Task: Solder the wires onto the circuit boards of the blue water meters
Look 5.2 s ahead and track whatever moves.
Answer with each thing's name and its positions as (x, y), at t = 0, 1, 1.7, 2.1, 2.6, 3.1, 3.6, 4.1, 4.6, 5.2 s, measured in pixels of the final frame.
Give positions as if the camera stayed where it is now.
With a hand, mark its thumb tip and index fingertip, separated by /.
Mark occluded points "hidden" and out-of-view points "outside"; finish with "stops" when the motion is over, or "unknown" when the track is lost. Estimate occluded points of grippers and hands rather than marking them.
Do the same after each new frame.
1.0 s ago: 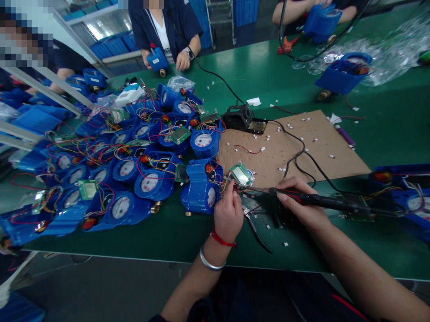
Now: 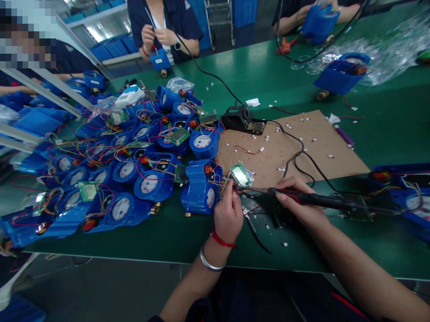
black soldering iron: (308, 198) (306, 197) (306, 196) (305, 196) (305, 198) (304, 198) (305, 198) (311, 197) (325, 195) (306, 121)
left hand: (235, 195)/(232, 180) (237, 196)/(235, 181) (238, 195)/(235, 180) (237, 196)/(234, 180) (238, 196)/(235, 180) (238, 196)/(235, 180) (238, 196)/(235, 180) (238, 196)/(235, 180) (243, 204)/(237, 183) (239, 222)/(247, 203)
right hand: (277, 194)/(278, 191) (277, 194)/(278, 191) (277, 194)/(277, 191) (277, 194)/(277, 190) (277, 196)/(278, 191) (276, 196)/(277, 192) (277, 196)/(277, 192) (283, 192)/(285, 188) (294, 186)/(296, 178) (283, 118)/(284, 121)

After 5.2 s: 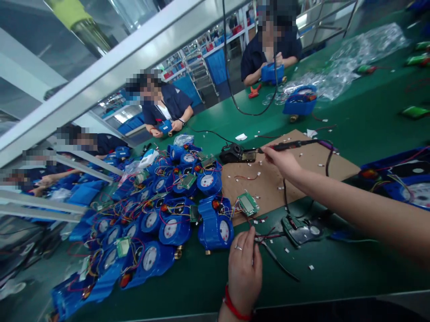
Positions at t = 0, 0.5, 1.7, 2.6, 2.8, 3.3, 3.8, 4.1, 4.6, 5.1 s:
black soldering iron: (282, 147) (246, 144) (250, 144) stops
green and black wire stripper: (308, 233) (308, 233) (308, 233) (308, 233) (308, 233) (321, 230) (351, 235) (303, 238) (294, 228) (319, 250)
left hand: (255, 249)/(256, 228) (223, 232)/(224, 215) (218, 199)/(220, 201) (260, 230)/(264, 228) (267, 237)/(275, 229) (277, 247)/(284, 244) (271, 237)/(276, 239) (275, 229)/(280, 234) (277, 234)/(285, 238) (268, 238)/(273, 235)
right hand: (264, 149)/(266, 151) (239, 150)/(239, 152) (290, 214)/(284, 213) (283, 218)/(275, 214) (287, 220)/(278, 213) (335, 245)/(317, 216) (362, 260)/(327, 234) (307, 259)/(288, 234) (293, 245)/(291, 242) (332, 276)/(304, 270)

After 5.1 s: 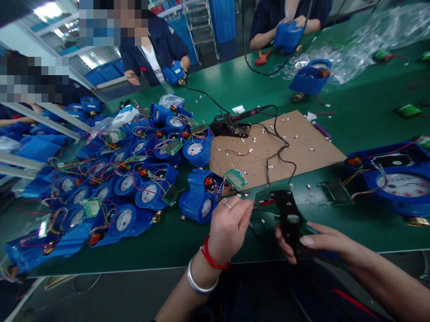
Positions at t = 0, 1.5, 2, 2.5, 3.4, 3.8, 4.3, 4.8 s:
black soldering iron: (247, 114) (247, 114) (247, 114) (247, 114) (247, 114) (244, 114) (290, 121) (314, 169)
green and black wire stripper: (290, 222) (289, 218) (306, 187) (302, 173) (301, 163) stops
left hand: (251, 208)/(255, 206) (249, 206)/(252, 204) (248, 204)/(252, 197) (246, 211)/(250, 207) (251, 198)/(255, 194) (253, 193)/(257, 192) (253, 192)/(256, 187) (254, 187)/(254, 187)
right hand: (304, 243)/(278, 237) (286, 236)/(284, 244) (302, 199)/(313, 183) (296, 180)/(303, 163) (258, 151)/(254, 149) (240, 118)/(239, 118) (272, 122)/(272, 115) (293, 175)/(291, 164)

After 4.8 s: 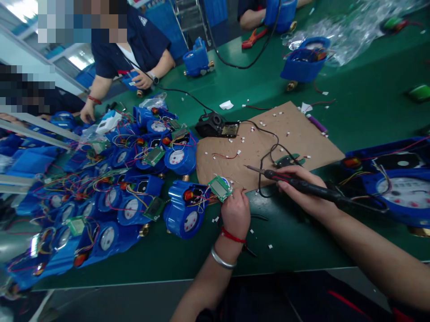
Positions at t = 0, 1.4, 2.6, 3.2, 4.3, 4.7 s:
black soldering iron: (299, 183) (305, 186) (297, 185) (297, 187) (292, 188) (235, 198)
left hand: (242, 195)/(243, 194) (241, 193)/(241, 195) (242, 189)/(240, 192) (242, 190)/(241, 192) (225, 220)/(226, 217) (215, 206)/(218, 204)
right hand: (280, 184)/(277, 172) (279, 189)/(275, 187) (278, 188)/(274, 184) (276, 190)/(273, 187) (281, 185)/(279, 169) (236, 193)/(230, 177)

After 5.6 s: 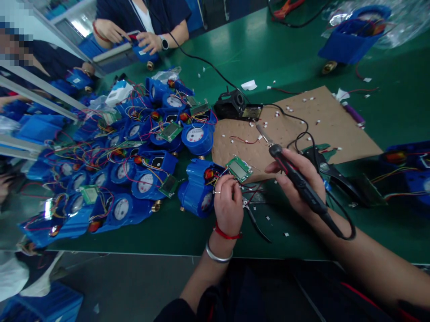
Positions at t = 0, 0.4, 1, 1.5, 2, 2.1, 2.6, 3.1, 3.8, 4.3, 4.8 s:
black soldering iron: (296, 177) (315, 184) (305, 187) (304, 186) (306, 184) (309, 184) (310, 182) (312, 179) (319, 176) (321, 177) (317, 178)
right hand: (277, 179)/(283, 152) (298, 181)/(296, 174) (284, 185)/(283, 183) (284, 184)/(283, 182) (288, 182)/(286, 181) (291, 181)/(288, 179) (293, 178)/(290, 175) (298, 174)/(293, 171) (298, 171)/(294, 169) (296, 172)/(292, 170) (294, 173)/(290, 171)

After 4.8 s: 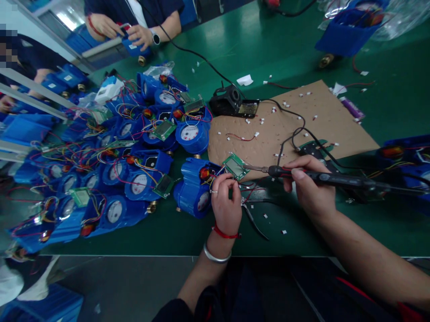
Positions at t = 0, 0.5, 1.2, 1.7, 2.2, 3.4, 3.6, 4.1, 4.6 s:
black soldering iron: (315, 177) (307, 179) (306, 179) (309, 178) (308, 175) (228, 96) (228, 96) (228, 96) hidden
blue water meter: (196, 187) (196, 187) (196, 187) (196, 187) (196, 187) (196, 187) (198, 198) (172, 260) (124, 291)
left hand: (235, 184)/(238, 185) (235, 183)/(238, 185) (234, 183)/(238, 185) (234, 183)/(238, 184) (234, 183)/(238, 184) (200, 194)/(185, 179) (188, 200)/(187, 188) (148, 271)/(161, 241) (96, 311)/(119, 277)
right hand: (291, 171)/(288, 169) (287, 174)/(284, 177) (286, 173)/(283, 177) (290, 172)/(286, 175) (300, 167)/(295, 166) (248, 128)/(246, 122) (264, 157)/(260, 147) (204, 254)/(202, 237) (186, 262)/(185, 256)

